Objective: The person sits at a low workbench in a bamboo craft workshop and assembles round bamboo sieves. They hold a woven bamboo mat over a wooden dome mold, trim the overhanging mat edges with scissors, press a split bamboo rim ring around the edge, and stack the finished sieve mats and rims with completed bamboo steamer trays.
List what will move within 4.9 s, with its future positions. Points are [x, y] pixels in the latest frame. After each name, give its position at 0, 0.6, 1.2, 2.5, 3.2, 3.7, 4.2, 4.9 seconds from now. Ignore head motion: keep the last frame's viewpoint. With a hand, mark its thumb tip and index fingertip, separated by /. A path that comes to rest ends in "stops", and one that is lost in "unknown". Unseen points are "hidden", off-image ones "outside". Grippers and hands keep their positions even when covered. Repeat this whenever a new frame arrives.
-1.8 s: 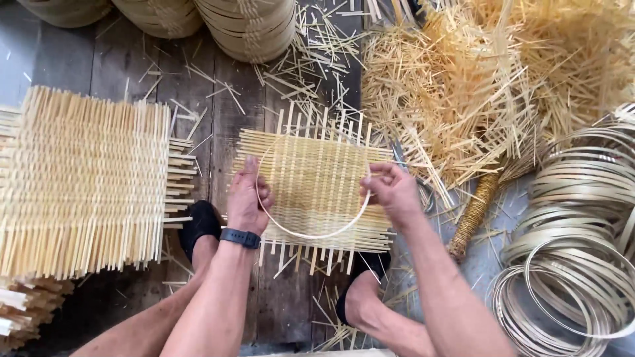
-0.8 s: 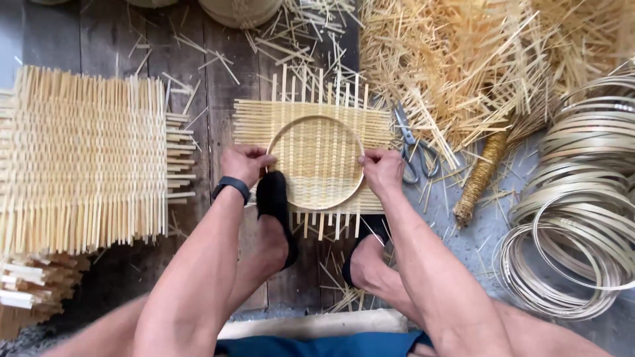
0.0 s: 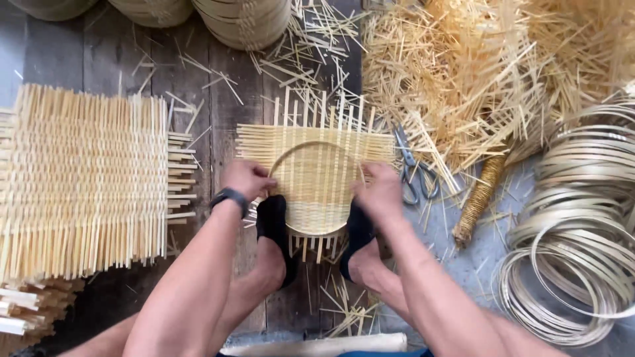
split bamboo rim ring: [316, 188] [324, 186] [324, 193] [324, 178] [325, 170] [321, 176] [324, 180] [333, 190]
woven bamboo mat: [316, 178] [324, 175] [324, 183] [334, 175] [335, 172] [331, 177] [331, 180] [339, 190]
round dark wooden mold: hidden hidden hidden [318, 159] [326, 171] [321, 176] [325, 179] [334, 189]
metal scissors: [413, 169] [413, 169] [413, 169] [413, 169] [400, 192] [391, 193] [407, 221] [384, 185]
left hand: [274, 182]/[266, 174] [321, 143]/[320, 136] [320, 140]/[317, 149] [308, 200]/[312, 190] [336, 197]/[331, 155] [334, 198]/[326, 155] [342, 197]/[327, 158] [338, 207]/[345, 167]
right hand: [348, 186]/[361, 169] [289, 232]/[297, 189] [332, 143]/[334, 144] [438, 219]/[438, 213] [399, 214]/[397, 204] [375, 187]/[372, 184] [397, 226]/[410, 221] [399, 195]/[404, 189]

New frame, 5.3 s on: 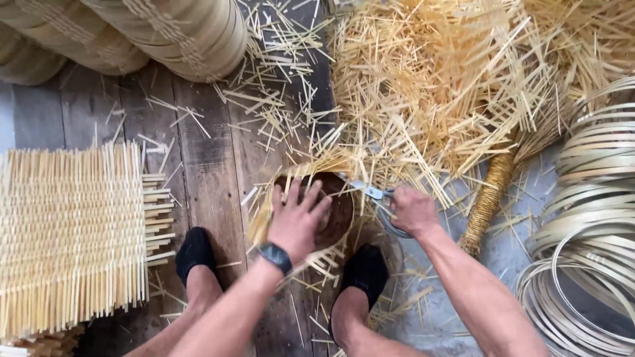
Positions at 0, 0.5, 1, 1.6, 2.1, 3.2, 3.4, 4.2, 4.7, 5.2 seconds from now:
metal scissors: [379, 196] [379, 197] [375, 196] [367, 187] [357, 184] [365, 193] [365, 189] [357, 187] [362, 190] [423, 242]
left hand: [309, 240]/[332, 203] [329, 224]/[306, 180] [315, 236]/[319, 189] [328, 215]/[288, 177] [326, 226]/[313, 184] [319, 236]/[313, 185] [324, 232]/[315, 184] [315, 243]/[328, 195] [305, 249]/[334, 216] [323, 236]/[307, 191]
right hand: [393, 202]/[398, 198] [387, 206]/[392, 194] [391, 201]/[396, 191] [382, 207]/[381, 191] [380, 183]/[386, 179] [383, 194]/[382, 189] [374, 192]/[380, 182] [376, 194]/[374, 184] [387, 202]/[380, 180] [416, 255]/[432, 260]

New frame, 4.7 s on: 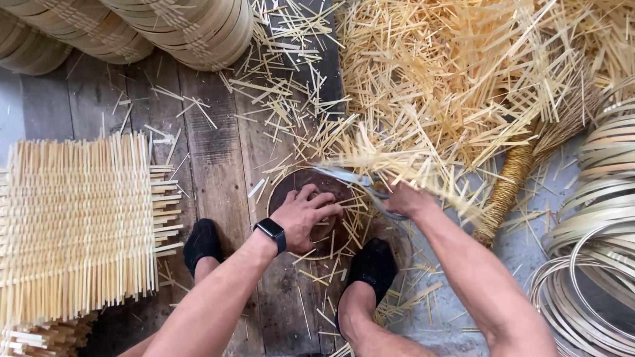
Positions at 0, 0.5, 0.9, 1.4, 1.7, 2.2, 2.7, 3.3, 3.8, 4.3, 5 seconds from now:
split bamboo rim ring: [314, 212] [307, 212] [301, 216] [308, 214] [313, 219] [312, 215] [314, 203] [309, 198] [317, 207] [291, 195] hidden
woven bamboo mat: hidden hidden hidden hidden hidden hidden hidden hidden [315, 207] [291, 195] hidden
round dark wooden mold: [315, 211] [308, 212] [302, 215] [309, 214] [314, 220] [312, 216] [313, 201] [311, 197] [348, 215] [424, 213] [410, 221]
metal scissors: [367, 185] [429, 239] [492, 107] [420, 188] stops
pile of bamboo offcuts: [476, 79] [476, 79] [519, 36] [481, 53] stops
left hand: [309, 244]/[339, 211] [328, 231]/[312, 185] [318, 238]/[302, 187] [311, 160]/[306, 159] [332, 173]/[316, 173] [270, 201]/[267, 200] [268, 212]/[275, 210] [282, 228]/[283, 222] [292, 197]/[292, 184] [336, 220]/[325, 193] unknown
right hand: [393, 198]/[387, 175] [422, 252]/[438, 257] [482, 116]/[517, 123] [389, 204]/[394, 191] [353, 211]/[356, 213] [352, 224]/[358, 220] [353, 230]/[352, 225] [342, 224]/[349, 218] [360, 229]/[363, 198] [451, 225]/[432, 211] [433, 233]/[427, 209]

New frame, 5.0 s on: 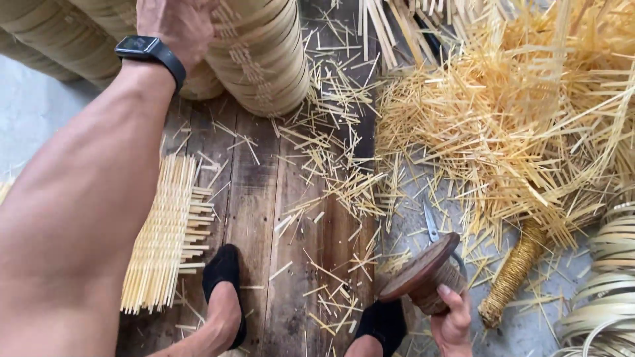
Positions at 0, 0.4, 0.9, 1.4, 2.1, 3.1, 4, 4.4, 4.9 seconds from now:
round dark wooden mold: [424, 273] [420, 277] [331, 234] [321, 240] [321, 240] hidden hidden hidden hidden
woven bamboo mat: [149, 233] [149, 233] [149, 233] [106, 236] [120, 231] [318, 237] [322, 231] [326, 235] [322, 231]
right hand: [445, 288]/[441, 263] [439, 292]/[438, 266] [381, 243]/[365, 234] [377, 271]/[369, 270] [373, 280]/[366, 278] [386, 253]/[374, 248] [569, 324]/[579, 326] outside outside

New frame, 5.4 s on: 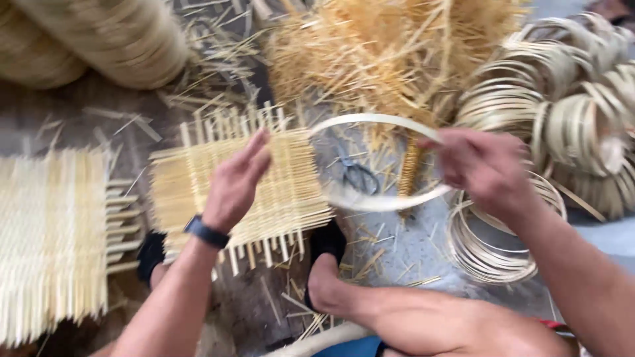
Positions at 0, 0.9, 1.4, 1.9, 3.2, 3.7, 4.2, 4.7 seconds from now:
split bamboo rim ring: [375, 162] [275, 162] [280, 176] [267, 188] [227, 180] [385, 95] hidden hidden
split bamboo rim ring: hidden [495, 211] [495, 211] [495, 211] [495, 211] [495, 211] [518, 217] [502, 187]
left hand: [269, 162]/[265, 137] [196, 172]/[222, 176] [199, 173]/[224, 181] [190, 161]/[197, 183] [122, 167]/[127, 187] [156, 156]/[168, 155] [196, 179]/[201, 174] [228, 173]/[230, 170]
right hand: [445, 143]/[424, 150] [327, 138]/[316, 143] [328, 141]/[317, 147] [307, 145]/[296, 152] [302, 183]/[293, 168] [383, 123]/[375, 118] [539, 192]/[556, 183] [561, 200]/[568, 198]

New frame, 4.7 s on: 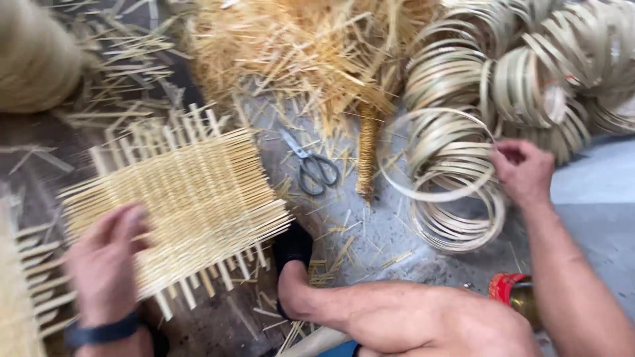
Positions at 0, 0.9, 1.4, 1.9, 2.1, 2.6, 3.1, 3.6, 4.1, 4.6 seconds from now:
woven bamboo mat: [179, 208] [179, 208] [179, 208] [179, 208] [179, 208] [179, 208] [179, 208] [187, 208] [189, 214] [201, 219]
split bamboo rim ring: [438, 156] [153, 227] [148, 223] [173, 216] [176, 216] [182, 218] [186, 218] [193, 219] [185, 219] [195, 223]
left hand: [138, 214]/[143, 209] [85, 216]/[108, 227] [88, 229]/[106, 224] [130, 230]/[120, 220] [134, 229]/[123, 225] [141, 231]/[130, 230] [142, 230]/[136, 229] [173, 185]/[171, 179] [171, 175]/[173, 176] [175, 173]/[179, 181]
right hand: [491, 156]/[496, 152] [218, 165]/[217, 167] [216, 172]/[215, 179] [229, 184]/[233, 177] [232, 183]/[235, 176] [234, 184]/[239, 176] [240, 182]/[245, 178] [192, 284]/[177, 238] [186, 196]/[179, 181] [191, 171]/[190, 170]

